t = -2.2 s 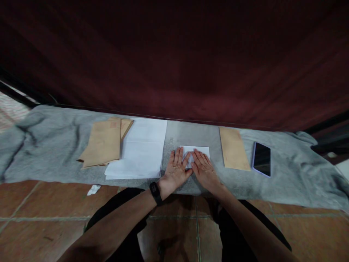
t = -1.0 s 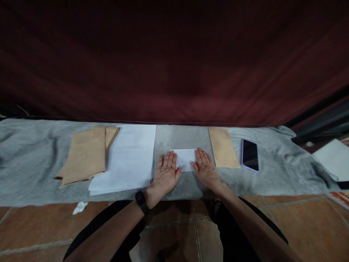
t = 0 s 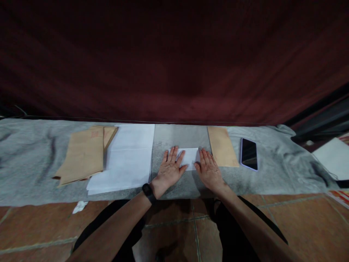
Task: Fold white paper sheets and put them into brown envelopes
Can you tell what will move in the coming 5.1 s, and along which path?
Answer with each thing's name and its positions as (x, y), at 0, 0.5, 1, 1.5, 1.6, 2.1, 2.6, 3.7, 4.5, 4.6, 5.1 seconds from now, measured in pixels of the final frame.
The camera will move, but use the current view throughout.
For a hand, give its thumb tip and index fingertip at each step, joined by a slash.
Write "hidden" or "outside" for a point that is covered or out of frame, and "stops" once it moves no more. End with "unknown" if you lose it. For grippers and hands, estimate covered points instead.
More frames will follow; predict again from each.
left hand: (186, 166)/(184, 152) (186, 166)/(184, 153) (186, 166)/(184, 152) (185, 166)/(183, 153) (184, 166)/(183, 153) (178, 165)/(176, 152) (172, 164)/(171, 151) (178, 170)/(177, 157) (176, 162)/(179, 161) (175, 156)/(176, 155) (172, 155)/(175, 146)
right hand: (196, 164)/(200, 150) (190, 165)/(190, 152) (195, 163)/(197, 151) (199, 162)/(200, 151) (197, 162)/(198, 150) (190, 164)/(190, 152) (194, 164)/(196, 151) (192, 168)/(194, 154) (198, 162)/(192, 157) (199, 158)/(194, 158) (198, 156)/(198, 148)

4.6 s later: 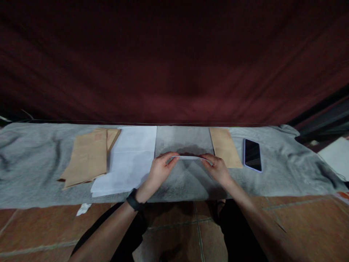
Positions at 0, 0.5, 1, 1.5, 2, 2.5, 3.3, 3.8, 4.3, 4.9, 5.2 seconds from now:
folded white paper sheet: (188, 156) (189, 162) (189, 163) (188, 163) (188, 163) (188, 163) (189, 163) (191, 148) (188, 160) stops
left hand: (178, 158)/(179, 157) (174, 157)/(178, 148) (192, 175)/(189, 159) (186, 172)/(188, 159) (183, 172)/(180, 156) (178, 170)/(177, 156) (177, 165)/(176, 155) (172, 153)/(176, 153) (171, 169)/(179, 168) (187, 173)/(187, 163) (188, 174)/(187, 160)
right hand: (201, 160)/(197, 159) (200, 157)/(201, 149) (201, 158)/(200, 149) (189, 168)/(187, 156) (194, 167)/(195, 153) (198, 166)/(200, 153) (200, 160)/(197, 152) (206, 151)/(203, 151) (204, 168)/(198, 169) (192, 170)/(187, 160) (191, 170)/(189, 158)

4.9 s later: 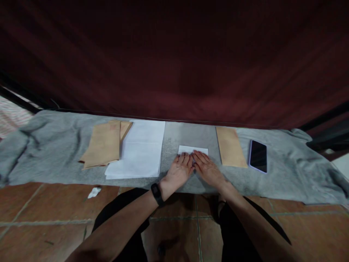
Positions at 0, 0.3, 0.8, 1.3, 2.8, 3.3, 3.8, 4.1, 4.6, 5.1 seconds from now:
left hand: (191, 167)/(192, 158) (192, 168)/(192, 155) (185, 162)/(183, 151) (190, 160)/(193, 148) (186, 170)/(189, 155) (185, 174)/(180, 157) (189, 166)/(190, 152) (189, 163)/(191, 151) (186, 160)/(185, 148) (186, 160)/(184, 147)
right hand: (196, 165)/(192, 155) (196, 164)/(194, 153) (200, 163)/(203, 151) (195, 161)/(194, 151) (190, 169)/(192, 156) (196, 169)/(202, 155) (198, 165)/(199, 151) (192, 162)/(191, 152) (192, 162)/(195, 150) (198, 161)/(202, 148)

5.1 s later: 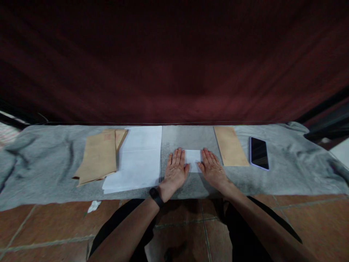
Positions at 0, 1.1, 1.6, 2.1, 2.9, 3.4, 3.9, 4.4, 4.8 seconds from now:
right hand: (199, 164)/(202, 151) (198, 174)/(195, 161) (208, 174)/(198, 164) (212, 163)/(203, 159) (207, 155)/(207, 147) (206, 156)/(205, 146) (208, 156)/(206, 148) (190, 168)/(185, 158) (191, 168)/(187, 156)

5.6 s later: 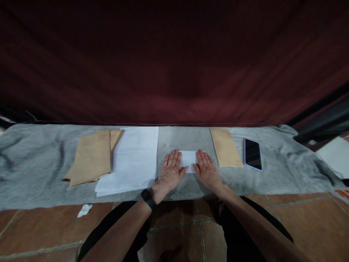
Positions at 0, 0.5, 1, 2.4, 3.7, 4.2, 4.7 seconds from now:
left hand: (185, 168)/(181, 154) (183, 168)/(177, 155) (189, 179)/(189, 164) (188, 172)/(190, 159) (189, 166)/(191, 155) (184, 164)/(181, 152) (177, 164)/(174, 152)
right hand: (195, 166)/(198, 153) (200, 167)/(204, 154) (193, 172)/(194, 159) (191, 168)/(190, 158) (190, 162)/(190, 154) (193, 163)/(198, 153) (199, 165)/(206, 154)

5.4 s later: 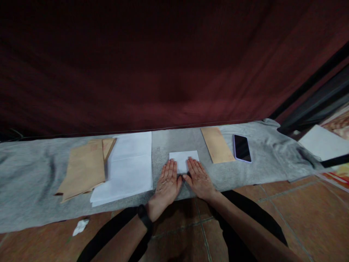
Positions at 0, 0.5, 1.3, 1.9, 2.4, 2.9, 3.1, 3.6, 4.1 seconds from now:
brown envelope with red print: (85, 169) (85, 169) (85, 169) (85, 169) (79, 168) (145, 167) (144, 167) (153, 171) (160, 175)
left hand: (179, 178)/(176, 163) (176, 175)/(174, 161) (176, 167)/(175, 155) (133, 163)/(120, 154) (93, 184)/(95, 180) (168, 173)/(171, 172) (171, 170)/(174, 168) (163, 187)/(162, 155) (164, 195)/(168, 161)
right hand: (185, 176)/(187, 162) (192, 169)/(196, 157) (185, 166)/(189, 154) (190, 166)/(194, 155) (190, 166)/(194, 155) (173, 179)/(166, 167) (168, 185)/(163, 173) (175, 174)/(170, 167) (180, 171)/(176, 169)

